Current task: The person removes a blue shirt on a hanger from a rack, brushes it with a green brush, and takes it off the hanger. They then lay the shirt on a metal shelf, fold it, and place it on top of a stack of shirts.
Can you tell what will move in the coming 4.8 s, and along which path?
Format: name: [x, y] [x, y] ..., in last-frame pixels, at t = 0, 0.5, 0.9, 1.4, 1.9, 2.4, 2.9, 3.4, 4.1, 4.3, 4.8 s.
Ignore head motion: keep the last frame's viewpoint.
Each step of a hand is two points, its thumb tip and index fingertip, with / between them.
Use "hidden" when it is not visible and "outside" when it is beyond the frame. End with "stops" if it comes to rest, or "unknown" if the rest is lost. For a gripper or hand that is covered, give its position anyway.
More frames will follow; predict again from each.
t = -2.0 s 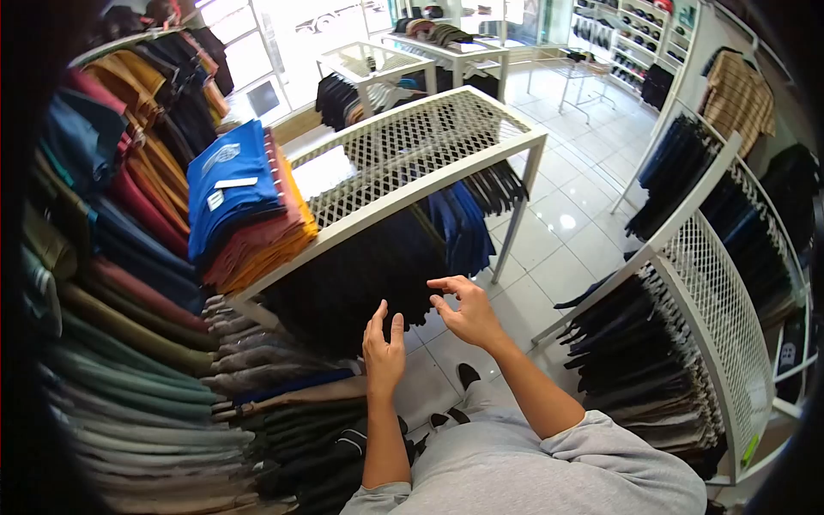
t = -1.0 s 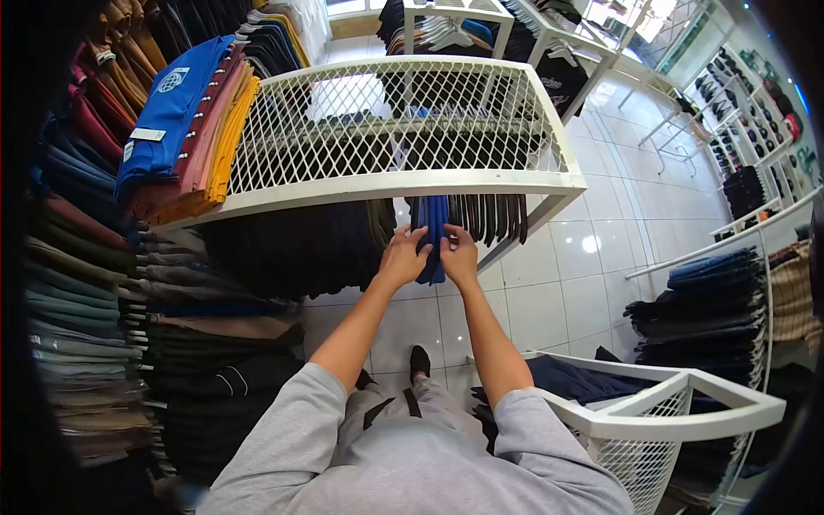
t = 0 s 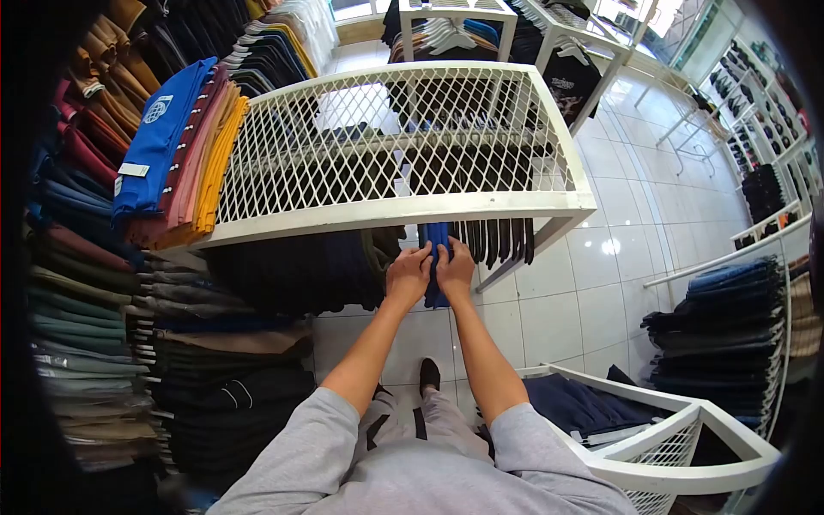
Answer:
blue T-shirt with white globe print: [439, 252] [432, 252] [436, 253] [434, 259] [432, 292] [409, 366] [394, 482] outside outside outside outside
black plastic hanger: hidden hidden hidden hidden hidden [424, 324] [433, 467] outside hidden outside hidden
left hand: [431, 258]/[430, 245] [425, 261]/[422, 242] [426, 271]/[427, 241] [425, 273]/[428, 240] [421, 300]/[424, 265] [399, 372]/[403, 338] [411, 453]/[416, 435] outside outside outside unknown
right hand: [441, 245]/[449, 237] [434, 237]/[443, 230] [436, 239]/[443, 229] [438, 272]/[445, 261] [442, 335]/[450, 324] [429, 411]/[439, 402] outside/[444, 513] outside unknown

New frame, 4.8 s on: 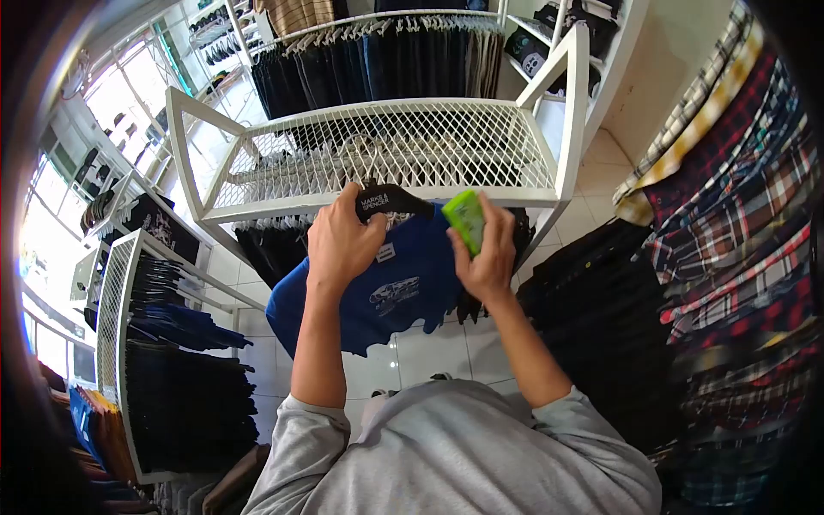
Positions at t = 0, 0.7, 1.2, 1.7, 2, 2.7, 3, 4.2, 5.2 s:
blue T-shirt with white globe print: [382, 281] [306, 291] [251, 312] [251, 337] [243, 335] [242, 346] [239, 339] [229, 327] [232, 335]
black plastic hanger: [379, 200] [258, 205] [222, 242] [229, 268] [212, 285] [235, 321] [228, 322] [244, 339] [247, 352]
green brush: [466, 220] [444, 205] [299, 271] [289, 281] [392, 272] [293, 309] [396, 286] [266, 297] [302, 289]
left hand: [375, 217]/[359, 204] [256, 227]/[249, 216] [221, 262]/[217, 251] [226, 282]/[222, 263] [213, 298]/[211, 289] [243, 328]/[241, 327] [235, 331]/[232, 315] [240, 345]/[242, 325] [243, 353]/[247, 339]
right hand: [452, 230]/[483, 193] [406, 210]/[446, 190] [288, 282]/[305, 251] [275, 289]/[292, 256] [368, 271]/[406, 254] [282, 319]/[299, 285] [382, 289]/[407, 272] [259, 313]/[256, 278] [292, 304]/[295, 270]

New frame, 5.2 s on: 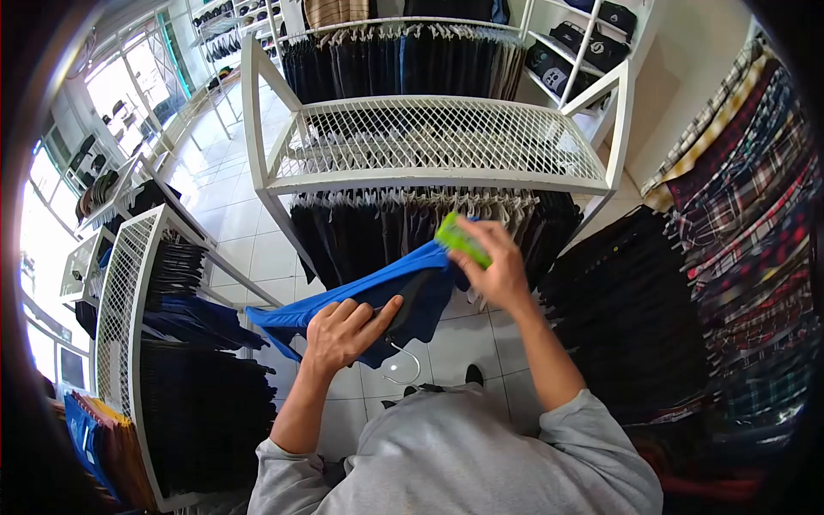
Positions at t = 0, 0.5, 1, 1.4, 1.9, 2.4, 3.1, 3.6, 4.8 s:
blue T-shirt with white globe print: [367, 299] [369, 294] [362, 292] [367, 319] [388, 321] [341, 295] [356, 318] [385, 307] [407, 276]
black plastic hanger: [390, 315] [383, 312] [379, 308] [362, 293] [371, 254] [307, 227] [307, 262] [333, 249] [352, 237]
green brush: [463, 241] [468, 242] [494, 231] [473, 241] [434, 297] [381, 301] [461, 210] [504, 211] [512, 211]
left hand: [374, 321]/[399, 297] [372, 321]/[396, 295] [367, 317]/[390, 293] [382, 304]/[370, 275] [391, 251]/[349, 230] [306, 224]/[306, 237] [295, 255]/[305, 280] [325, 246]/[330, 272] [358, 242]/[353, 251]
right hand: [453, 256]/[461, 221] [460, 256]/[468, 220] [486, 236]/[500, 213] [469, 254]/[465, 220] [422, 321]/[426, 273] [377, 316]/[379, 273] [439, 217]/[476, 183] [490, 215]/[524, 189] [499, 214]/[530, 192]

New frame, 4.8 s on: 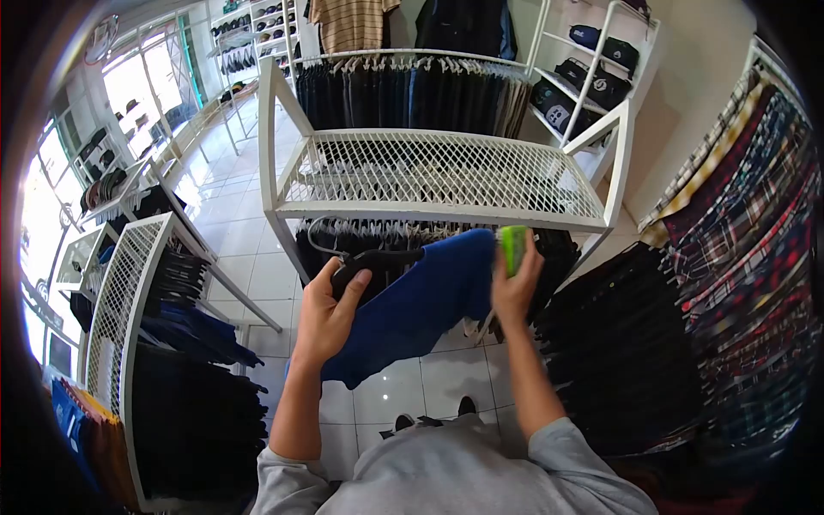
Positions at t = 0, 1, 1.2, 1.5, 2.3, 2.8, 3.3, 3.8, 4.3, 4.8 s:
blue T-shirt with white globe print: [412, 306] [443, 310] [457, 287] [505, 242] [565, 250] [533, 265] [445, 295] [331, 349] [322, 308] [428, 261]
black plastic hanger: [362, 267] [426, 291] [468, 281] [523, 259] [562, 234] [516, 242] [399, 238] [284, 287] [301, 250] [443, 186]
green brush: [512, 248] [543, 243] [526, 233] [573, 221] [592, 209] [572, 198] stops
left hand: [367, 272]/[361, 280] [413, 300]/[431, 268] [445, 289]/[475, 262] [500, 260]/[530, 242] [545, 240]/[568, 220] [525, 247]/[507, 238] [411, 233]/[378, 222] [298, 307]/[288, 309] [294, 261]/[270, 262] [354, 218]/[340, 217]
right hand: [500, 251]/[530, 231] [540, 245]/[560, 213] [530, 242]/[544, 202] [584, 225]/[594, 197] [602, 208]/[608, 196] [577, 194]/[585, 180] [462, 267]/[460, 266] [351, 318]/[345, 302] [384, 248]/[378, 228] [510, 226]/[515, 221]

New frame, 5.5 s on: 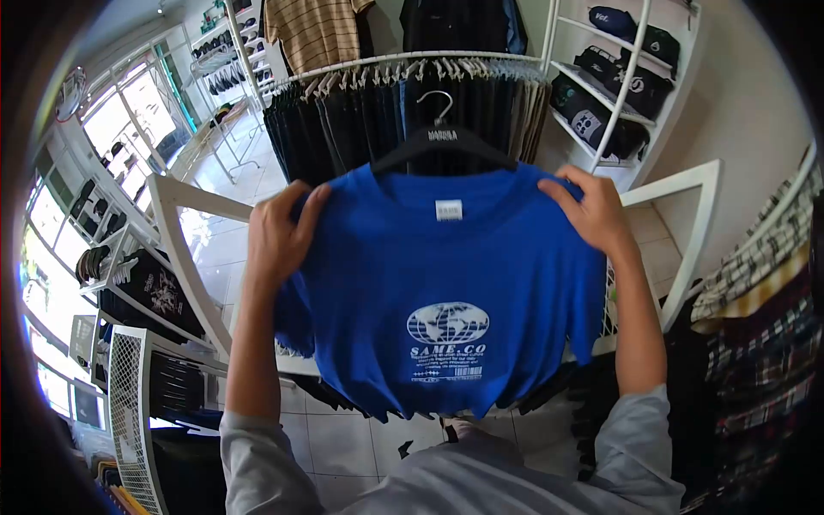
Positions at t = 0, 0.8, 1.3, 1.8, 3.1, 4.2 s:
blue T-shirt with white globe print: [445, 294] [439, 283] [436, 284] stops
black plastic hanger: [443, 138] [436, 176] [437, 177] [438, 208] [433, 203] [431, 205]
left hand: [324, 188]/[310, 204] [376, 197]/[363, 205] [357, 185]/[357, 204] [364, 192]/[360, 202] stops
right hand: [544, 183]/[555, 188] [463, 193]/[472, 187] [456, 186]/[459, 174] [466, 208]/[467, 196] [423, 180]/[420, 173] [433, 207]/[423, 201]

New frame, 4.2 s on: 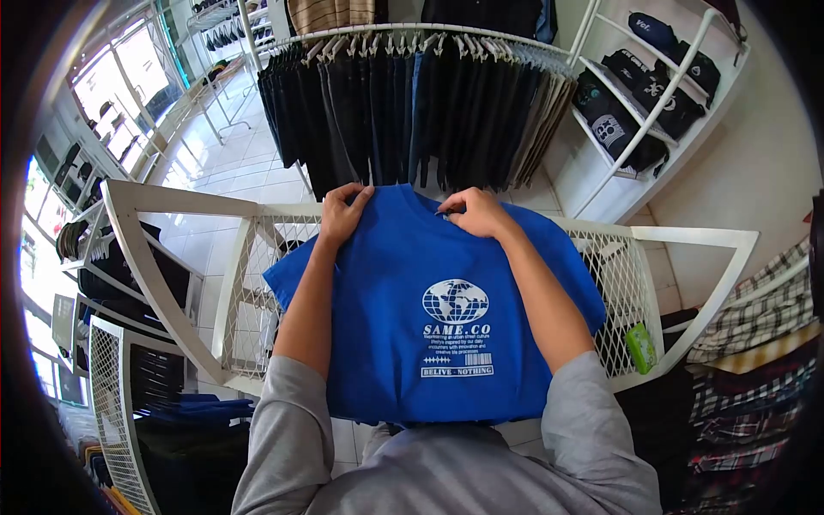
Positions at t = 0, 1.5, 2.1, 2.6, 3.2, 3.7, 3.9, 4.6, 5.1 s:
blue T-shirt with white globe print: [440, 306] [458, 297] [458, 304] [458, 306] [456, 308] [450, 310] [452, 315] [447, 357] [452, 344]
left hand: [372, 188]/[367, 192] [372, 186]/[364, 190] [443, 355]/[425, 334] [443, 368]/[428, 345] [439, 375]/[423, 343] [440, 360]/[416, 350] [444, 369]/[421, 361] [402, 423]/[396, 420] [423, 435]/[414, 436]
right hand: [452, 216]/[441, 206] [566, 200]/[564, 212] [523, 234]/[535, 231] [536, 214]/[550, 211] [533, 209]/[537, 216] [457, 253]/[468, 246] [442, 255]/[460, 256] [499, 348]/[503, 333] [472, 472]/[474, 468]

